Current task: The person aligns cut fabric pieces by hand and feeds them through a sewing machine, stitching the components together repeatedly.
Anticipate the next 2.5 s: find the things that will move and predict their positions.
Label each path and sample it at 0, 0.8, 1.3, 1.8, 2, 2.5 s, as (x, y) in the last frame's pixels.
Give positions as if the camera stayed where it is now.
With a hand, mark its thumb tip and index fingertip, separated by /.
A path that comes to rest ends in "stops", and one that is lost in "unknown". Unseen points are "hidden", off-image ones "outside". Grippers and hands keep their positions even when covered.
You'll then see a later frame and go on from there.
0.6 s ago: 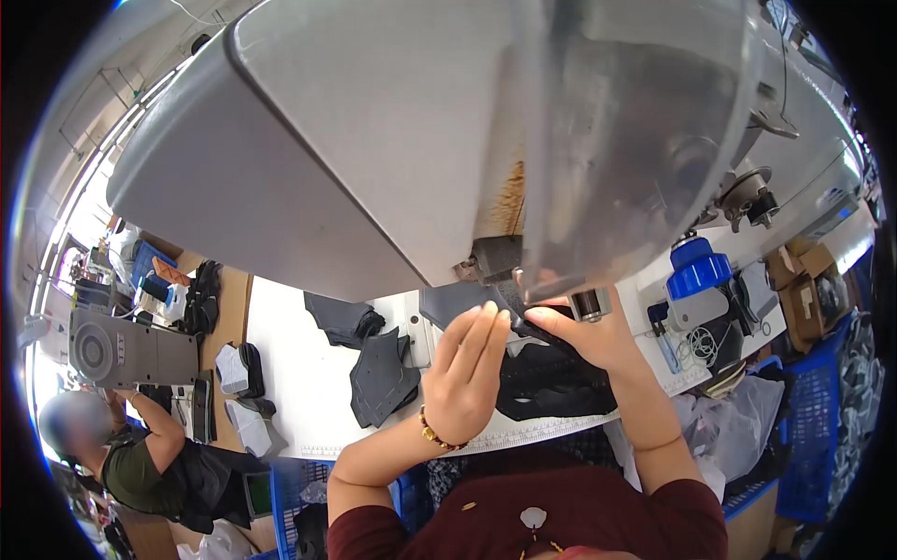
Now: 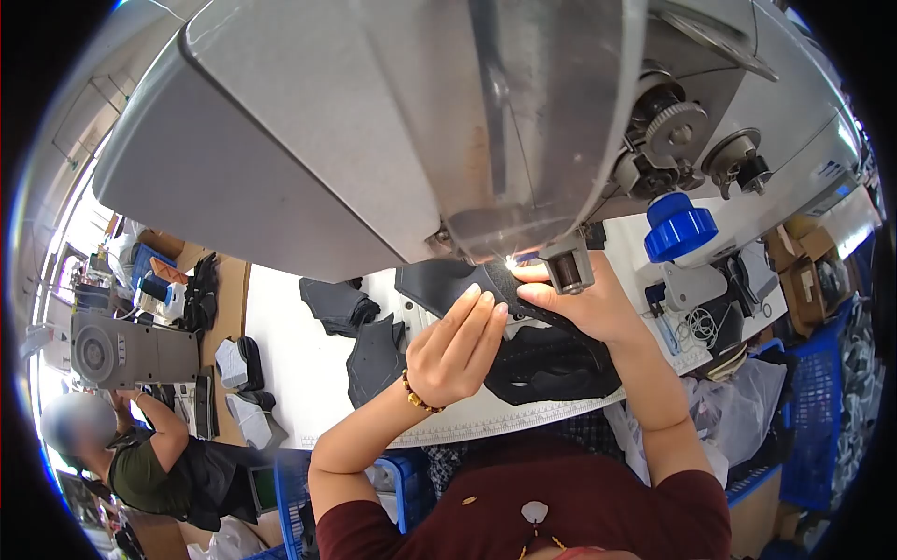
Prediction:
dark fabric shoe upper with black strip: (488, 287) (482, 283) (501, 284) (543, 309) (546, 310) (533, 291)
left hand: (488, 318)/(498, 306) (466, 304)/(478, 291) (458, 301)/(472, 275) (450, 279)/(452, 271) (455, 276)/(454, 268) (505, 327)/(493, 302)
right hand: (526, 293)/(518, 277) (536, 292)/(532, 276) (530, 303)/(525, 278) (527, 283)/(527, 261) (526, 278)/(525, 254) (544, 273)/(546, 255)

